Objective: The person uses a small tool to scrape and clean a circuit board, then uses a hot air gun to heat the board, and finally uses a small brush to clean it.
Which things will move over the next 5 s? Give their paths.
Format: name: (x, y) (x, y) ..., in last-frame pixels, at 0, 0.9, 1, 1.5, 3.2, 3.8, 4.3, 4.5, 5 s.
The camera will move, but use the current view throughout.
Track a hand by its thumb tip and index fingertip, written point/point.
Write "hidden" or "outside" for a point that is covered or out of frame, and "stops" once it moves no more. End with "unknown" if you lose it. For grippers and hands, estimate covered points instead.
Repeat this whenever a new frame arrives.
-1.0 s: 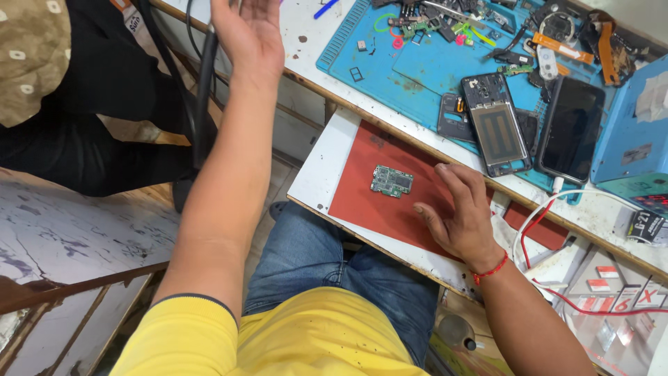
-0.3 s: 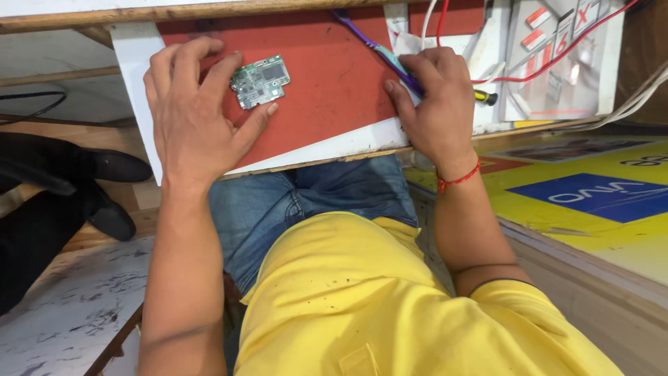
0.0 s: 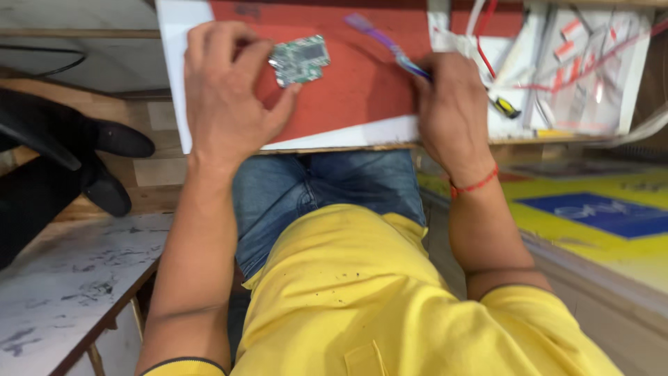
small green circuit board: (300, 60) (292, 62) (288, 58) (289, 58) (286, 54) (298, 63) (291, 64) (289, 57) (283, 63)
purple toothbrush: (399, 55) (340, 49) (317, 72) (322, 78) (312, 59) (306, 75) (329, 54) (318, 63) (319, 48)
left hand: (288, 89)/(270, 53) (289, 93)/(266, 61) (287, 93)/(265, 58) (288, 93)/(262, 59) (281, 82)/(258, 48) (285, 87)/(254, 43) (287, 89)/(256, 54) (283, 93)/(251, 55) (282, 95)/(250, 61)
right hand: (418, 69)/(420, 54) (364, 91)/(341, 53) (358, 100)/(325, 61) (362, 103)/(334, 68) (359, 91)/(325, 54) (339, 97)/(290, 56) (366, 104)/(328, 67) (361, 108)/(321, 77) (354, 100)/(321, 63)

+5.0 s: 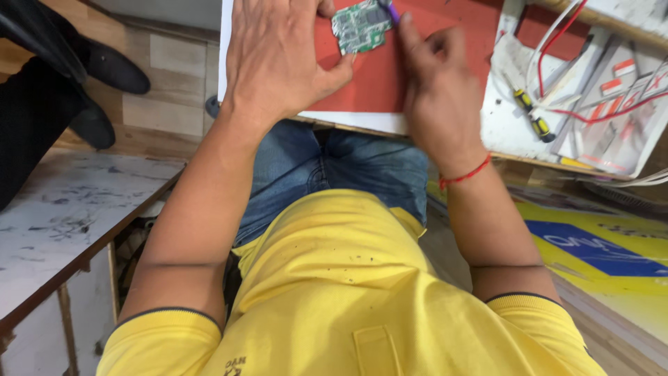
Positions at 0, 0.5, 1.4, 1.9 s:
purple toothbrush: (398, 21) (379, 52) (392, 24) (384, 41)
left hand: (344, 61)/(325, 15) (346, 65)/(323, 23) (342, 47)/(304, 21) (346, 45)/outside

